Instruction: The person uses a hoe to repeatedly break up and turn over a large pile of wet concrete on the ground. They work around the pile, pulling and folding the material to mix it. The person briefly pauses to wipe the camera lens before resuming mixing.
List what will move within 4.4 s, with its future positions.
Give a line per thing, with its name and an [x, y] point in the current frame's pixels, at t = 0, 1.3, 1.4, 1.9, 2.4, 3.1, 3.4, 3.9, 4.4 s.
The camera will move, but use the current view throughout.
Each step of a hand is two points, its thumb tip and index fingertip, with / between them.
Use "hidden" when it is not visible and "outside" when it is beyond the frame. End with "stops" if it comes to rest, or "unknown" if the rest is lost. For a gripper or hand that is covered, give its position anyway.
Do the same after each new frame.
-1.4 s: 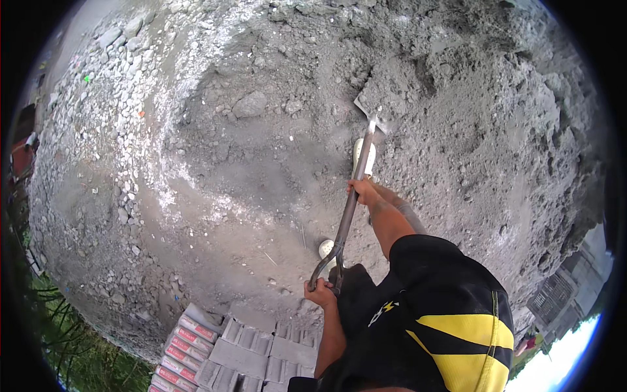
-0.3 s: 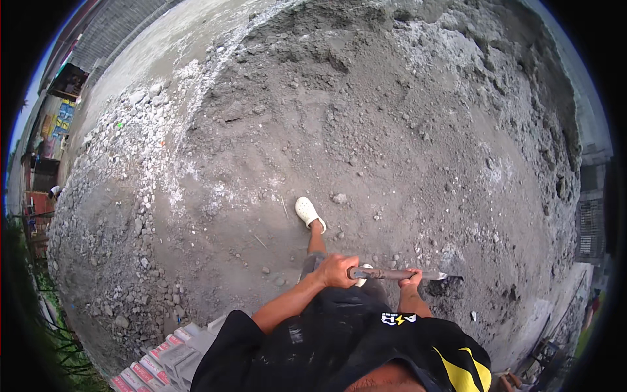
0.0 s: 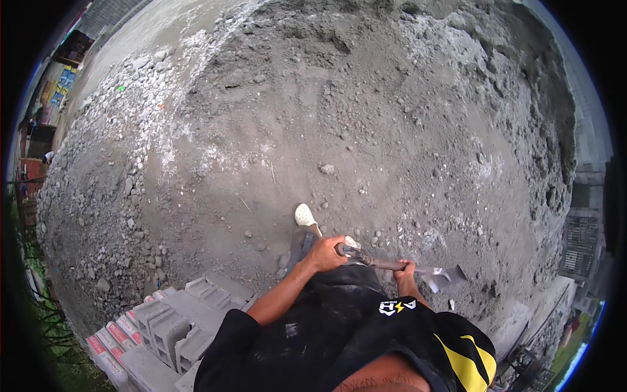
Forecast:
metal D-handle shovel: [392, 265] [319, 123] [316, 117] [312, 103] [309, 101] [373, 194] [441, 302] [355, 204] [294, 158]
left hand: [346, 253]/[342, 247] [306, 168]/[312, 172] [304, 161]/[309, 163] [283, 140]/[290, 142] [253, 141]/[258, 146] [291, 150]/[287, 158] [452, 299]/[446, 292] [301, 230]/[299, 231] [299, 198]/[300, 203]
right hand: [407, 259]/[407, 261] [321, 156]/[329, 169] [316, 146]/[327, 158] [311, 119]/[312, 122] [306, 112]/[306, 115] [360, 183]/[359, 184] [438, 291]/[435, 291] [342, 200]/[339, 203] [304, 177]/[309, 182]

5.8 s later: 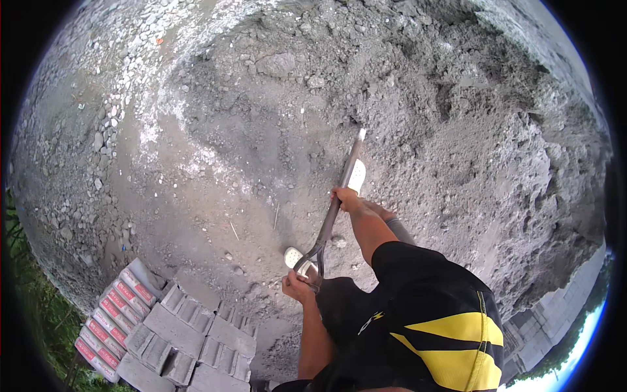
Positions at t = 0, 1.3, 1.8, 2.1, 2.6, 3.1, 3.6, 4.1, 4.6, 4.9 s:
metal D-handle shovel: [344, 184] [353, 359] [338, 360] [299, 318] [301, 254] [309, 220] [310, 212] [321, 198] [313, 186] [319, 196]
left hand: [290, 268]/[296, 274] [336, 369]/[333, 363] [296, 378]/[299, 372] [267, 367]/[264, 361] [284, 302]/[290, 300] [283, 286]/[289, 288] [279, 277]/[285, 280] [289, 267]/[294, 270] [268, 275]/[273, 281] [255, 286]/[257, 294]
right hand: [334, 186]/[334, 189] [364, 340]/[363, 341] [354, 335]/[352, 335] [299, 294]/[300, 293] [303, 284]/[308, 288] [301, 266]/[308, 276] [293, 261]/[305, 264] [302, 239]/[312, 245] [306, 185]/[307, 188] [308, 191]/[309, 193]

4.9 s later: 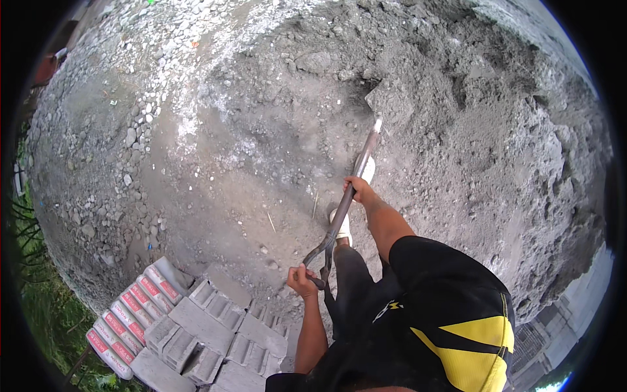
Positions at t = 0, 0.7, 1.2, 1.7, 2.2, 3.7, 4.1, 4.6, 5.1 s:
metal D-handle shovel: [357, 176] [399, 291] [402, 367] [422, 277] [442, 146] [435, 82] [436, 122] [447, 297] [453, 354]
left hand: [299, 265]/[301, 273] [350, 309]/[340, 309] [397, 383]/[402, 377] [361, 330]/[360, 319] [325, 285]/[325, 266] [327, 129]/[322, 125] [303, 119]/[300, 112] [445, 256]/[449, 252] [463, 358]/[476, 352]
right hand: [344, 178]/[344, 180] [408, 267]/[407, 270] [414, 348]/[412, 351] [410, 245]/[408, 244] [422, 134]/[421, 138] [419, 83]/[418, 84] [425, 115]/[423, 115] [444, 290]/[442, 291] [451, 349]/[447, 351]

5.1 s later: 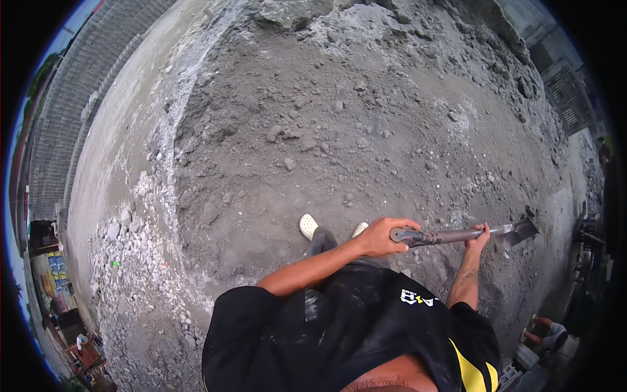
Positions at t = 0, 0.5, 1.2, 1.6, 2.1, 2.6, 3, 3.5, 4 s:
metal D-handle shovel: [458, 235] [285, 181] [232, 95] [248, 102] [281, 127] [251, 137] [256, 140] [262, 155] [334, 168]
left hand: [406, 249]/[418, 228] [231, 246]/[228, 243] [230, 113]/[228, 114] [240, 128]/[238, 128] [297, 164]/[297, 165] [239, 173]/[236, 175] [225, 190]/[221, 193] [220, 216]/[215, 216] [249, 179]/[246, 176]
right hand: [484, 222]/[482, 227] [285, 174]/[287, 175] [229, 112]/[234, 113] [241, 127]/[245, 128] [299, 169]/[303, 158] [290, 165]/[293, 154] [264, 138]/[272, 143] [264, 159]/[264, 160] [339, 166]/[338, 167]

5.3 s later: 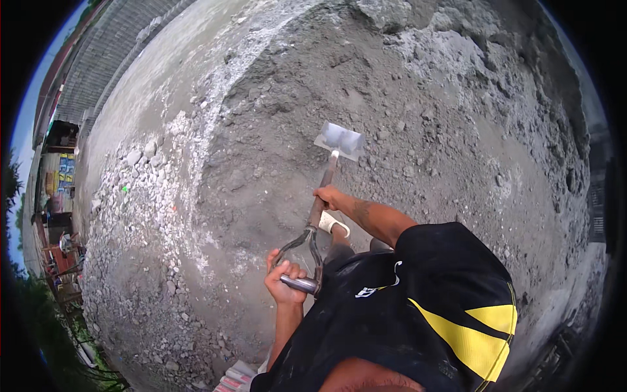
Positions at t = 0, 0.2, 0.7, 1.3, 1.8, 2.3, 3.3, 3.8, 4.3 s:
metal D-handle shovel: [323, 191] [303, 150] [284, 105] [268, 126] [282, 124] [290, 150] [444, 289] [454, 319] [359, 302]
left hand: [288, 259]/[280, 247] [278, 196]/[270, 190] [269, 108]/[262, 110] [241, 155]/[241, 156] [237, 163]/[232, 165] [242, 201]/[237, 202] [423, 281]/[421, 276] [413, 329]/[411, 323] [349, 365]/[344, 364]
right hand: [314, 190]/[317, 192] [297, 161]/[300, 163] [288, 126]/[285, 128] [315, 121]/[317, 133] [287, 125]/[292, 134] [291, 157]/[292, 160] [455, 283]/[454, 284] [473, 302]/[471, 305] [356, 299]/[359, 300]

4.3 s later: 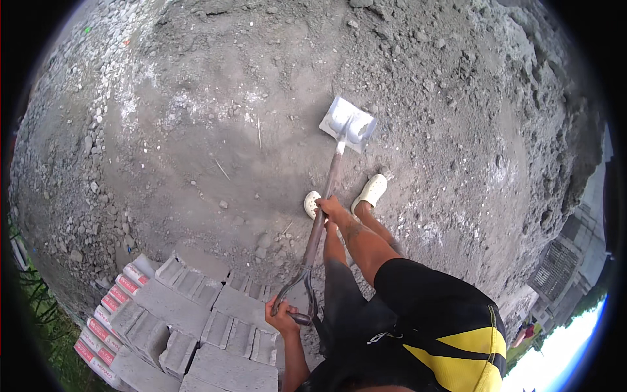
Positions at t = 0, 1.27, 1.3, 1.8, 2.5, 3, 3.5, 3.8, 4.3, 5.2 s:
metal D-handle shovel: [325, 199] [371, 53] [369, 52] [362, 60] [375, 104] [457, 263] [471, 320] [450, 264] [352, 223] [401, 87]
left hand: [287, 299]/[280, 294] [327, 111]/[329, 117] [324, 107]/[327, 113] [298, 117]/[302, 126] [238, 127]/[234, 143] [463, 226]/[456, 224] [491, 359]/[497, 349] [448, 337]/[448, 313] [318, 307]/[319, 297] [370, 148]/[377, 154]
right hand: [318, 197]/[321, 199] [364, 47]/[364, 59] [361, 49]/[362, 58] [351, 67]/[352, 70] [361, 98]/[360, 102] [449, 246]/[448, 247] [456, 290]/[454, 288] [423, 226]/[416, 226] [352, 224]/[354, 224] [390, 134]/[391, 151]

